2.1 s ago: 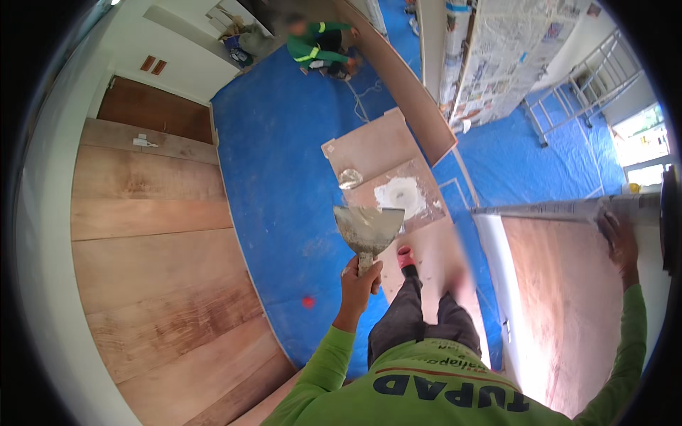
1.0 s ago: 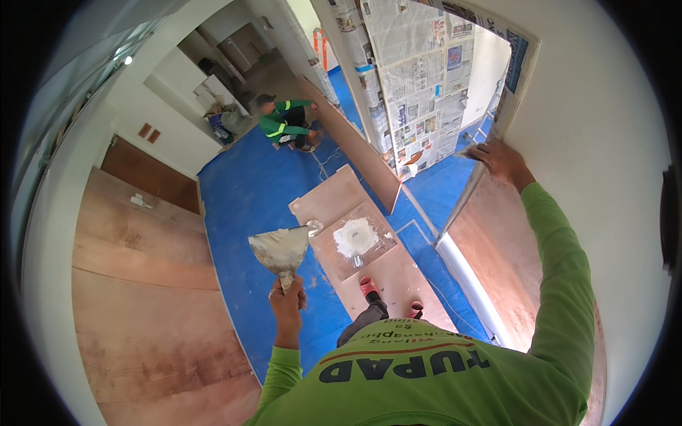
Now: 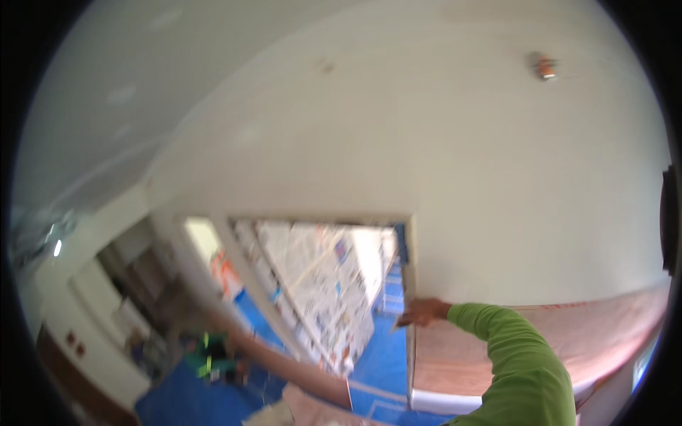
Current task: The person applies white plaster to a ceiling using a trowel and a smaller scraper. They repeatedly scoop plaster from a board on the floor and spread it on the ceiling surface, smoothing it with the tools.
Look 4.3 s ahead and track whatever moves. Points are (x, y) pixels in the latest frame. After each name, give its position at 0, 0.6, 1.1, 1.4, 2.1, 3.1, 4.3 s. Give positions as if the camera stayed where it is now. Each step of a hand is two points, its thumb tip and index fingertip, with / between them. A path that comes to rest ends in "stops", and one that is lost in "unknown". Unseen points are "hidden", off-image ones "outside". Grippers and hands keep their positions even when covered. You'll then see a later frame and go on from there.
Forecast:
wide putty knife with handle: (269, 417) (309, 356) (299, 315) (306, 327) (329, 363) (295, 353) (283, 367)
small flat rectangular metal scraper: (401, 322) (402, 323) (358, 273) (354, 276) (356, 326) hidden outside
left hand: outside (315, 378)/(322, 381) (295, 343)/(302, 344) (294, 351)/(299, 350) (299, 394)/(305, 386) (282, 386)/(286, 382) (276, 402)/(280, 407)
right hand: (415, 320)/(398, 323) (413, 322)/(399, 321) (383, 278)/(363, 271) (377, 284)/(354, 284) (389, 326)/(366, 333) unknown

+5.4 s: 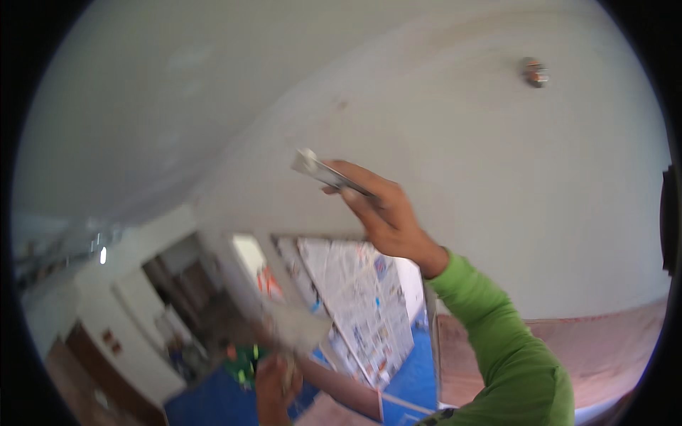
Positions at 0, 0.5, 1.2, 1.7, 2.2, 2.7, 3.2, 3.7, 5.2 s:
wide putty knife with handle: (292, 332) (317, 320) (312, 327) (310, 325) (300, 340) (302, 342) (313, 339) (306, 342) (332, 388)
small flat rectangular metal scraper: (325, 174) (338, 259) (357, 275) outside outside outside outside outside (359, 361)
left hand: (275, 360)/(282, 363) (293, 347)/(303, 350) (284, 358)/(286, 362) (288, 358)/(292, 348) (281, 358)/(283, 373) (290, 366)/(292, 377) (299, 360)/(299, 375) (290, 364)/(296, 377) (324, 410)/(320, 393)
right hand: (349, 190)/(324, 164) (364, 261)/(333, 264) (384, 286)/(364, 290) (506, 9)/outside outside (375, 10)/outside outside (371, 10)/outside (367, 349)/(352, 355)

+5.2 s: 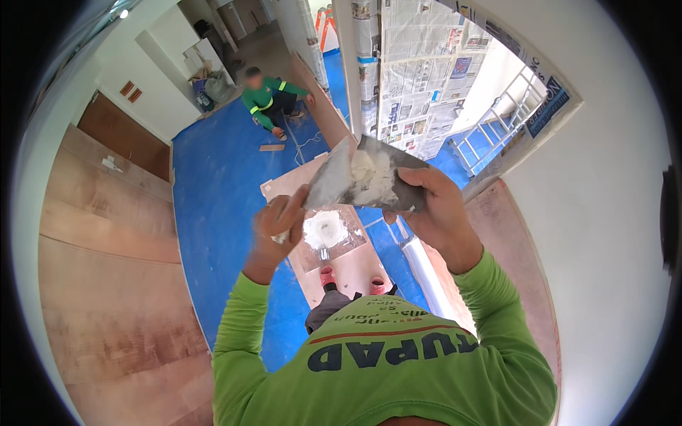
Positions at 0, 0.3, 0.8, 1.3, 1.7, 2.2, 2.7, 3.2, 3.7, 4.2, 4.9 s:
wide putty knife with handle: (328, 183) (334, 201) (318, 209) (304, 206) (285, 167) (332, 130) (315, 141) (303, 144) (320, 144) (301, 151) (318, 150)
small flat rectangular metal scraper: (386, 176) (389, 155) (375, 155) (340, 174) hidden hidden hidden hidden hidden hidden hidden
left hand: (303, 209)/(308, 186) (305, 228)/(319, 224) (287, 233)/(302, 233) (269, 228)/(276, 238) (255, 192)/(260, 204) (286, 177)/(288, 191) (283, 182)/(283, 197) (271, 186)/(276, 199) (279, 179)/(283, 189) (263, 185)/(270, 188) (272, 181)/(278, 190)
right hand: (408, 167)/(381, 158) (400, 173)/(389, 141) (406, 163)/(368, 162) (369, 195)/(334, 193) unknown

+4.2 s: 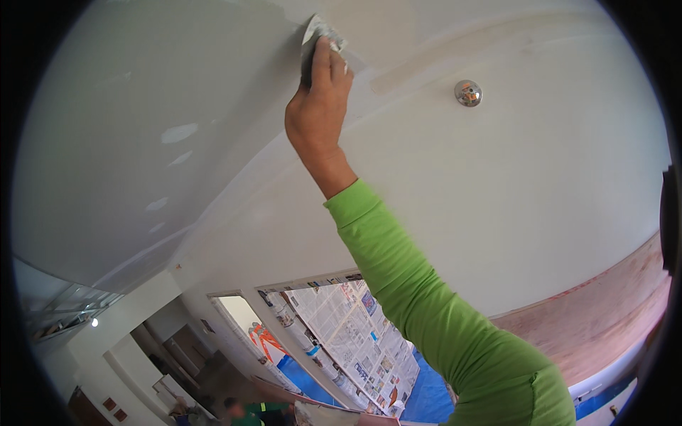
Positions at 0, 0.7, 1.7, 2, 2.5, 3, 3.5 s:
wide putty knife with handle: (322, 416) (331, 408) (313, 383) (318, 389) (317, 384) (279, 386) (280, 398)
small flat rectangular metal scraper: (322, 49) (400, 12) (307, 332) (326, 349) (324, 354) (433, 58) outside
left hand: outside outside (296, 413)/(310, 409) (308, 416)/(321, 413) (314, 414)/(320, 416) (280, 408)/(284, 420) (279, 420)/outside
right hand: (311, 80)/(325, 38) (397, 22)/outside (324, 336)/(300, 330) (360, 341)/(322, 352) (349, 358)/(323, 367) (438, 85)/(434, 58) (396, 15)/outside

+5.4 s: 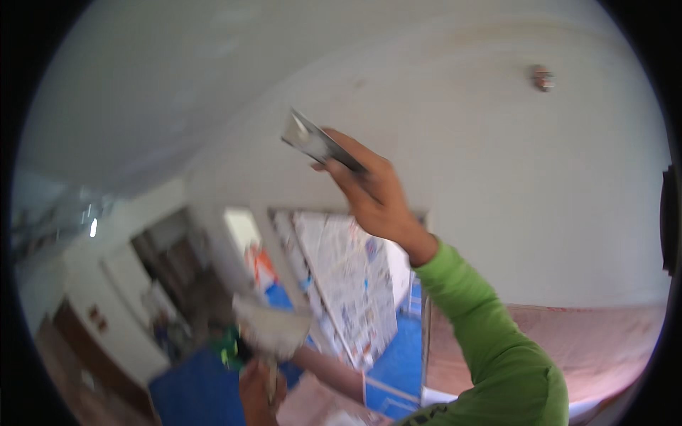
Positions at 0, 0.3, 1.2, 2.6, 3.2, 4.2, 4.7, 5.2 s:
wide putty knife with handle: (272, 331) (300, 326) (301, 333) (278, 328) (283, 322) (288, 324) (288, 327) (295, 335)
small flat rectangular metal scraper: (317, 143) (317, 298) (336, 284) outside outside outside outside (349, 219)
left hand: (260, 360)/(269, 355) (281, 362)/(296, 360) (284, 372)/(288, 365) (265, 352)/(270, 374) (272, 348)/(275, 371) (275, 349)/(280, 367) (276, 350)/(281, 375) (280, 360)/(287, 366)
right hand: (333, 164)/(315, 134) (340, 306)/(299, 301) (362, 298)/(342, 299) outside unknown

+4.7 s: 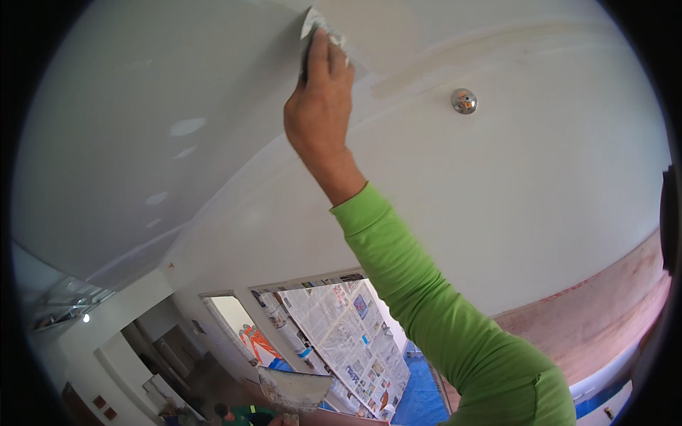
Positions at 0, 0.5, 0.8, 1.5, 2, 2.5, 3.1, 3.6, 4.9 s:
wide putty knife with handle: (293, 391) (303, 398) (351, 397) outside outside outside outside outside outside
small flat rectangular metal scraper: (320, 43) (318, 287) (350, 371) (439, 411) (399, 365) (403, 358) (403, 357) (402, 351) (400, 343)
left hand: (287, 413)/outside (294, 423)/outside (338, 420)/(345, 420) outside outside outside outside outside outside
right hand: (310, 70)/(321, 31) (326, 297)/(302, 281) (367, 380)/(342, 375) (443, 409)/(439, 409) (411, 358)/(406, 360) (414, 351)/(404, 353) (414, 348)/(404, 352) (409, 345)/(403, 347) (404, 342)/(399, 339)

